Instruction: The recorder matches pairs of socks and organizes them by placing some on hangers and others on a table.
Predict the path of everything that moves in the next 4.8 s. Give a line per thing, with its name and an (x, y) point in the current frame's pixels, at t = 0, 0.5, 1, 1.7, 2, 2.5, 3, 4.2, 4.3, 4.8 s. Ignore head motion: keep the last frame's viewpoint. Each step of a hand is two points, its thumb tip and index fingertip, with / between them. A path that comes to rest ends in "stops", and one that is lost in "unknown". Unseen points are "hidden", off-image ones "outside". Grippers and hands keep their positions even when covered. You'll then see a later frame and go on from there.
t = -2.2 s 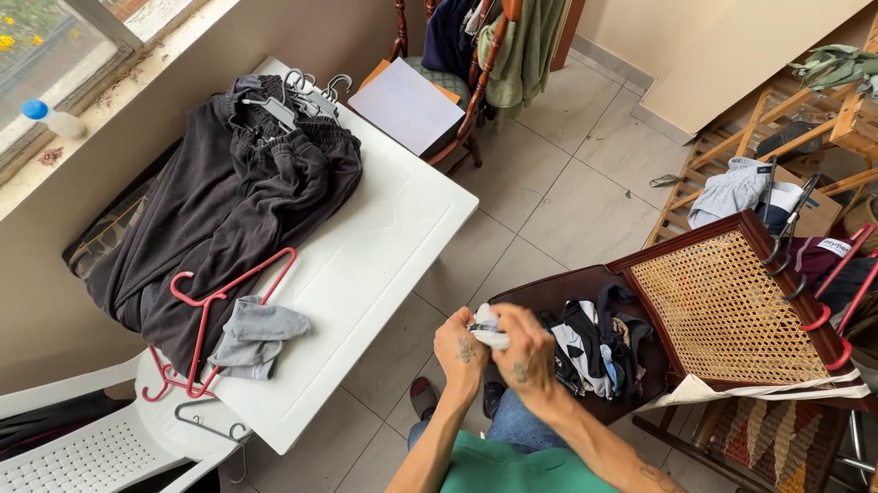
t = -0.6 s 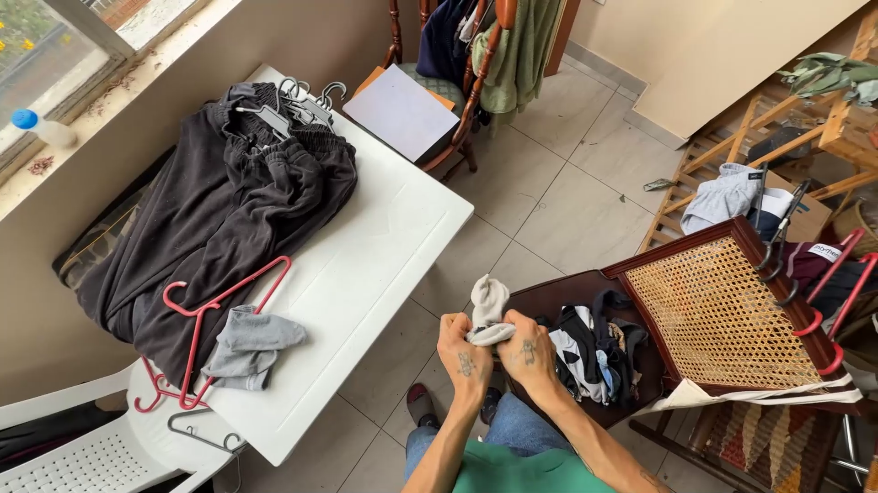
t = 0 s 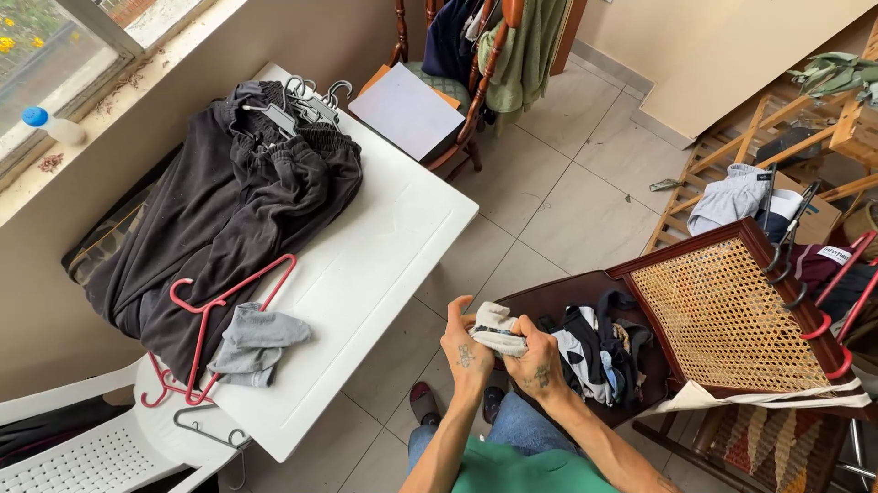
cream sock with patterned patch: (497, 330) (508, 324) (512, 338) (461, 319) (507, 297) (529, 301) hidden (326, 300) (333, 294) (210, 238)
red plastic hanger: (229, 311) (229, 311) (229, 311) (229, 311) (229, 311) (229, 311) (229, 311) (287, 308) (268, 304) (171, 274)
pair of grey socks: (257, 344) (257, 344) (257, 344) (257, 344) (257, 344) (257, 344) (257, 344) (314, 336) (287, 337) (202, 321)
left hand: (486, 325)/(471, 306) (495, 334)/(488, 326) (499, 340)/(503, 324) (476, 327)/(470, 337) (417, 330)/(412, 323) (427, 316)/(441, 316) (430, 309)/(429, 300) (279, 329)/(282, 339) (258, 323)/(262, 334) (152, 316)/(162, 340)
right hand: (502, 341)/(516, 340) (510, 313)/(512, 293) (529, 328)/(525, 314) (485, 322)/(487, 326) (601, 254)/(590, 255) (629, 232)/(619, 230) (421, 323)/(410, 300) (321, 281)/(323, 287) (329, 278)/(334, 289) (213, 243)/(189, 205)

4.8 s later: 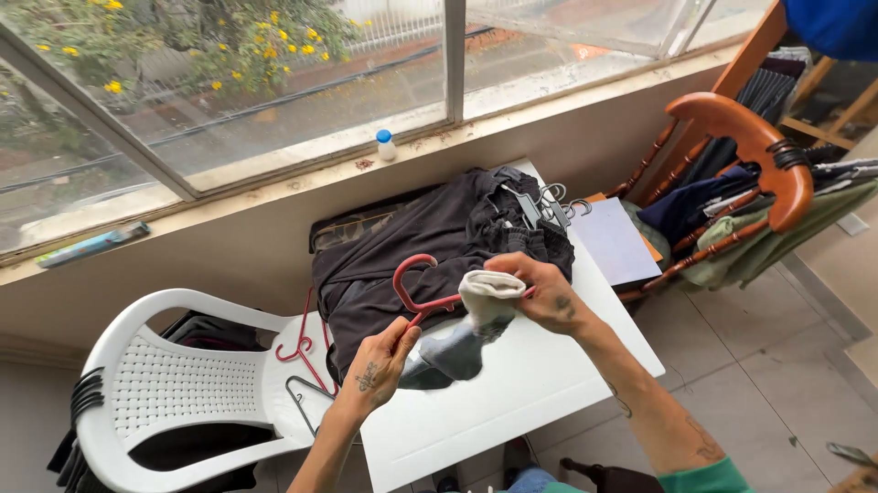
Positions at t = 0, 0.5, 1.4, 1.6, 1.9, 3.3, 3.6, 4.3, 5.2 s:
cream sock with patterned patch: (490, 296) (453, 258) (526, 331) (518, 303) (519, 287) (512, 277) (520, 283) (492, 263) (497, 326)
red plastic hanger: (442, 304) (453, 304) (461, 291) (464, 292) (474, 284) (466, 270) (464, 274) (456, 277) (474, 326)
pair of grey socks: (444, 355) (446, 342) (458, 341) (461, 341) (469, 327) (439, 342) (435, 364) (431, 347) (449, 386)
left hand: (417, 329)/(404, 349) (428, 333)/(420, 354) (438, 318)/(431, 332) (443, 318)/(434, 331) (454, 306)/(439, 320) (446, 286)/(441, 306) (445, 289)/(440, 306) (438, 294)/(434, 318) (455, 343)/(449, 363)
right hand: (492, 302)/(488, 263) (468, 289)/(466, 263) (502, 282)/(491, 276) (497, 287)/(505, 280) (507, 297)/(540, 274) (448, 365)/(446, 339) (428, 391)/(432, 378) (458, 370)/(464, 335) (471, 361)/(472, 343)

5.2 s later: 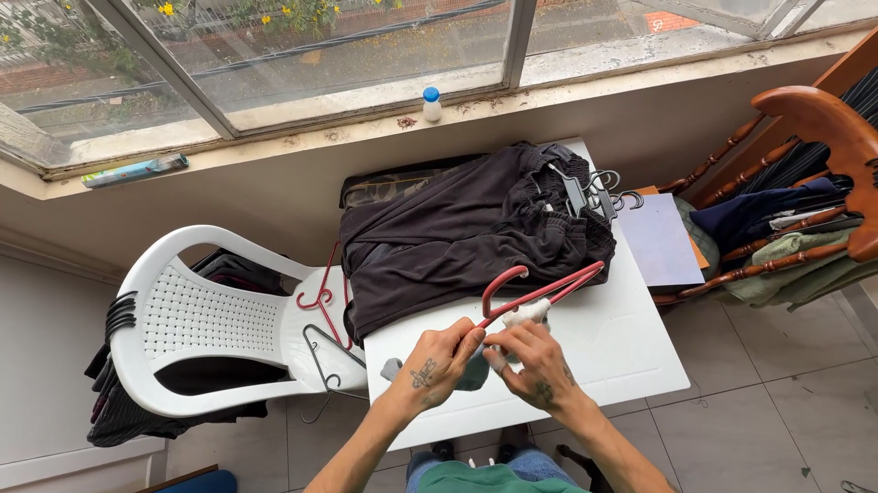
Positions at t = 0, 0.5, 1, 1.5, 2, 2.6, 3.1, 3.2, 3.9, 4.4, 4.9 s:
cream sock with patterned patch: (527, 316) (510, 371) (469, 317) (460, 306) stops
red plastic hanger: (503, 314) (504, 320) (446, 281) (428, 248) stops
pair of grey socks: (469, 371) (465, 374) (418, 328) (398, 305) stops
left hand: (482, 329)/(472, 348) (479, 332)/(466, 347) (430, 285)/(429, 291) (488, 291)/(487, 283) outside outside outside outside outside outside outside
right hand: (494, 347)/(498, 330) (498, 354)/(495, 341) (545, 405)/(550, 385) outside outside outside outside outside outside outside outside

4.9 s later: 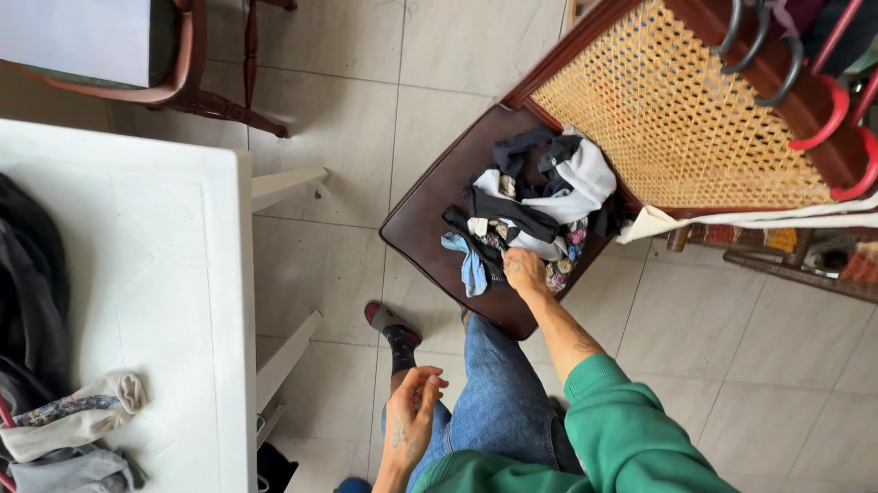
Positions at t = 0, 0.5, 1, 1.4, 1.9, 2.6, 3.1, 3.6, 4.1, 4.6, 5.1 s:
cream sock with patterned patch: (516, 240) (521, 261) outside outside outside outside outside outside outside outside outside
left hand: (436, 376)/(441, 376) (440, 379)/(446, 375) (412, 476)/(385, 427) outside outside outside (71, 483)/(51, 458) (47, 492)/(53, 492) (71, 492)/(39, 489) outside (79, 461)/(84, 463)
right hand: (508, 264)/(506, 264) (531, 273)/(535, 261) (406, 439)/(370, 393) outside outside (14, 459)/(19, 443) (47, 491)/(59, 470) outside (84, 454)/(100, 450) outside (25, 460)/outside

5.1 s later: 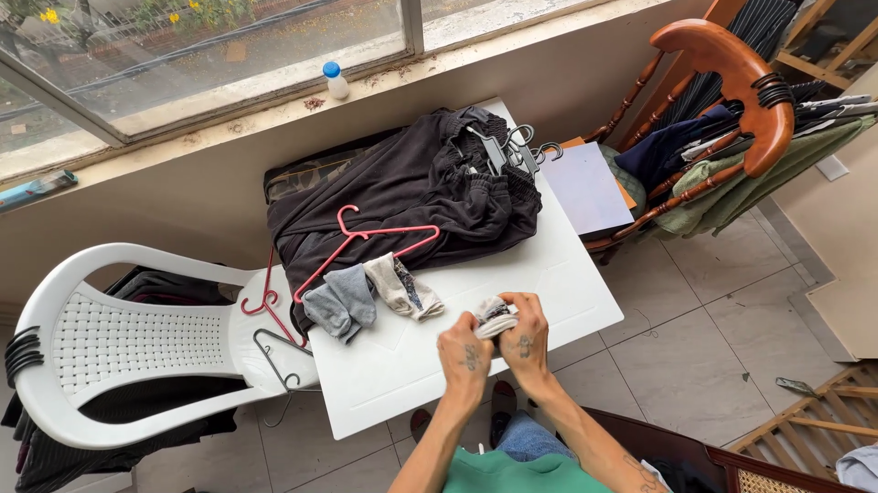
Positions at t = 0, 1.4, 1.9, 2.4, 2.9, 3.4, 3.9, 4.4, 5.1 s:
cream sock with patterned patch: (494, 318) (480, 326) (468, 326) (501, 334) (495, 339) (471, 331) (471, 313) (516, 294) (435, 291)
left hand: (487, 331)/(481, 332) (464, 334)/(460, 313) (455, 324)/(453, 320) (486, 335)/(495, 318) (492, 337)/(503, 312) (470, 320)/(472, 327) (483, 313)/(486, 304) (424, 330)/(422, 331) (436, 268)/(430, 260)
right hand: (503, 313)/(504, 299) (492, 332)/(491, 314) (491, 346)/(482, 324) (513, 317)/(497, 324) (492, 299)/(484, 312) (510, 318)/(508, 333) (487, 309)/(487, 306) (633, 247)/(621, 254) (448, 284)/(446, 285)

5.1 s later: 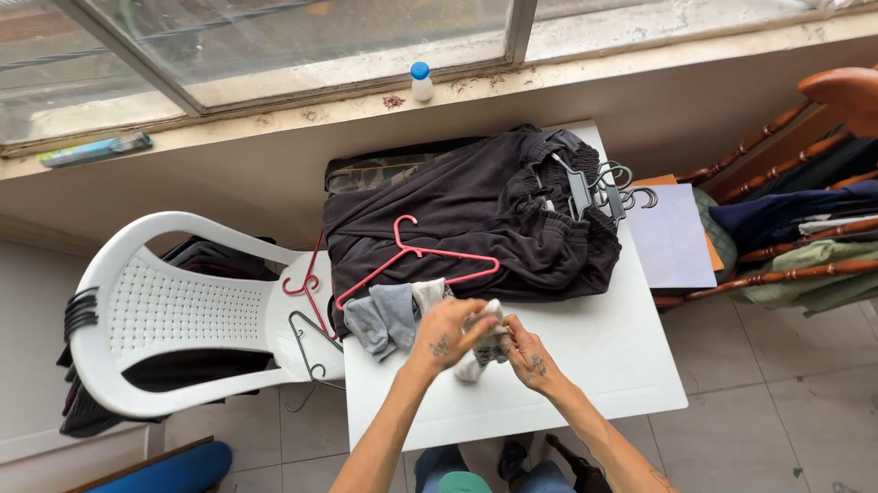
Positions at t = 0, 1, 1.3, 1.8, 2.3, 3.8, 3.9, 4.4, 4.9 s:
cream sock with patterned patch: (429, 294) (449, 263) (466, 261) (521, 324) (528, 317) outside outside outside hidden
cream sock with patterned patch: (484, 342) (466, 266) (497, 241) (550, 348) (586, 316) outside outside outside outside
red plastic hanger: (414, 264) (430, 224) (445, 222) (528, 281) (541, 338) outside outside outside outside
pair of grey socks: (381, 319) (405, 270) (412, 284) (482, 316) (444, 315) outside outside outside outside
left hand: (493, 324)/(486, 310) (414, 233)/(407, 231) (424, 233)/(419, 232) (510, 286)/(500, 279) (539, 346)/(533, 336) outside outside outside outside
right hand: (499, 333)/(496, 332) (480, 242)/(496, 234) (511, 231)/(535, 237) (547, 309)/(581, 329) (596, 397)/(609, 389) outside outside outside outside

